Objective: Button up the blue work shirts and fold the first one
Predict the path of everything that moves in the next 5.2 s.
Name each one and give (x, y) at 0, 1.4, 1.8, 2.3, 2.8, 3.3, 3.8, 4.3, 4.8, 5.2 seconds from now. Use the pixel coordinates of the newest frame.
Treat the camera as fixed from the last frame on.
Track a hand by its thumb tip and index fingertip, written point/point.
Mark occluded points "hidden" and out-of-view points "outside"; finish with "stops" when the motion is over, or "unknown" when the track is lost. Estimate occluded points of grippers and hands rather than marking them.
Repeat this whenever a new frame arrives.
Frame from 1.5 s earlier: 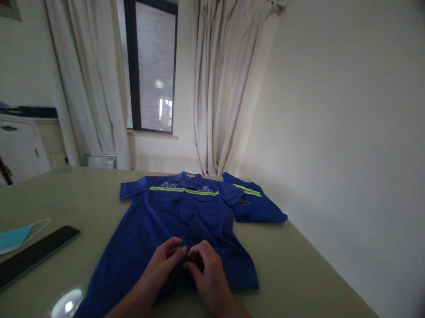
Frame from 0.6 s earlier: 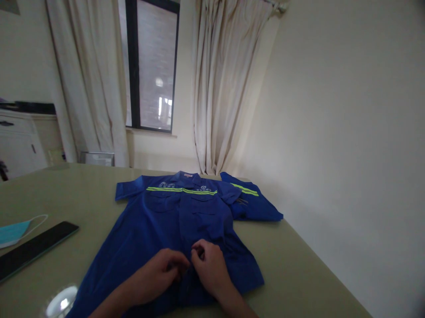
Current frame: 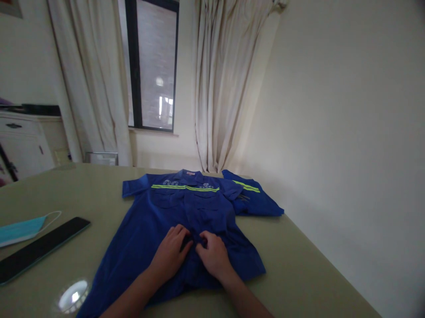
blue work shirt with reflective stripes: (183, 223) (186, 224) (186, 224) (186, 223) (186, 223) (186, 222) (186, 223) (184, 226) (183, 235) (186, 236)
left hand: (189, 242)/(191, 238) (187, 237)/(189, 240) (188, 236)/(190, 240) (193, 234)/(188, 241) (191, 233)/(189, 234) (188, 232)/(184, 229) (188, 239)/(192, 232) (181, 240)/(186, 227) (179, 228)/(182, 227) (189, 230)/(192, 228)
right hand: (199, 245)/(197, 238) (194, 233)/(188, 236) (194, 236)/(190, 236) (195, 238)/(191, 239) (192, 237)/(190, 236) (192, 236)/(189, 239) (191, 235)/(191, 236) (186, 232)/(190, 235) (185, 227)/(191, 227) (199, 223)/(194, 223)

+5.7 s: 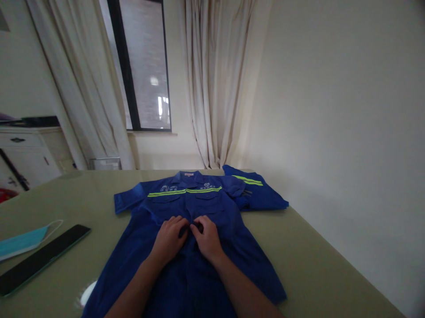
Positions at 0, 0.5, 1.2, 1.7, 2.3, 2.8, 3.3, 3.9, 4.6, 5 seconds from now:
left hand: (186, 229)/(189, 229) (188, 226)/(194, 227) (188, 224)/(194, 225) (188, 224)/(193, 225) (188, 225)/(194, 225) (191, 222)/(190, 218) (190, 227)/(194, 227) (181, 246)/(187, 232) (184, 218)/(183, 218) (183, 218)/(186, 218)
right hand: (193, 225)/(192, 226) (197, 226)/(192, 224) (197, 223)/(193, 224) (197, 225)/(193, 223) (197, 223)/(194, 224) (196, 224)/(192, 226) (196, 222)/(194, 226) (187, 217)/(191, 213) (191, 214)/(190, 214) (190, 218)/(187, 216)

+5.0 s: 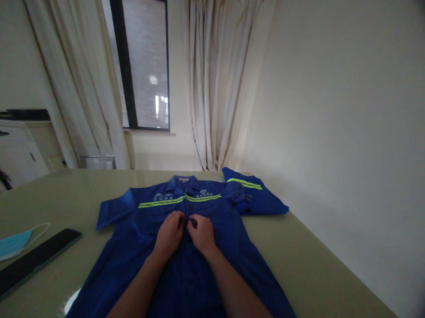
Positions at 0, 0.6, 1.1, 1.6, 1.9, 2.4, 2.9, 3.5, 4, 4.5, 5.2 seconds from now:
blue work shirt with reflective stripes: (185, 250) (186, 252) (186, 253) (185, 252) (185, 254) (185, 263) (184, 260) stops
left hand: (182, 222)/(185, 223) (183, 221)/(188, 222) (184, 218)/(186, 217) (186, 224)/(189, 221) (180, 217)/(183, 216) (182, 245)/(186, 230) (185, 219)/(188, 213) (183, 216)/(185, 217) (185, 214)/(188, 215) (187, 211)/(187, 214) (184, 213)/(187, 216)
right hand: (190, 223)/(186, 220) (190, 220)/(188, 220) (190, 222)/(188, 221) (191, 219)/(190, 220) (192, 219)/(189, 212) (184, 218)/(192, 215) (194, 214)/(193, 216) (192, 216)/(190, 215) (190, 214)/(187, 218) (191, 213)/(190, 214) (196, 209)/(192, 210)

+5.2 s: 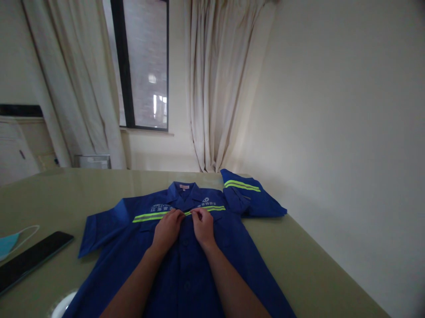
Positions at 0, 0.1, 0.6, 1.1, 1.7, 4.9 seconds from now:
blue work shirt with reflective stripes: (182, 261) (181, 261) (180, 274) (180, 274) (179, 272) (183, 270)
left hand: (182, 215)/(185, 218) (181, 215)/(184, 215) (178, 218)/(184, 212) (203, 255)/(196, 231) (203, 263)/(197, 237) unknown
right hand: (195, 211)/(191, 212) (198, 210)/(193, 210) outside/(242, 294) (246, 259)/(243, 245) (246, 208)/(244, 201) (212, 223)/(215, 212)

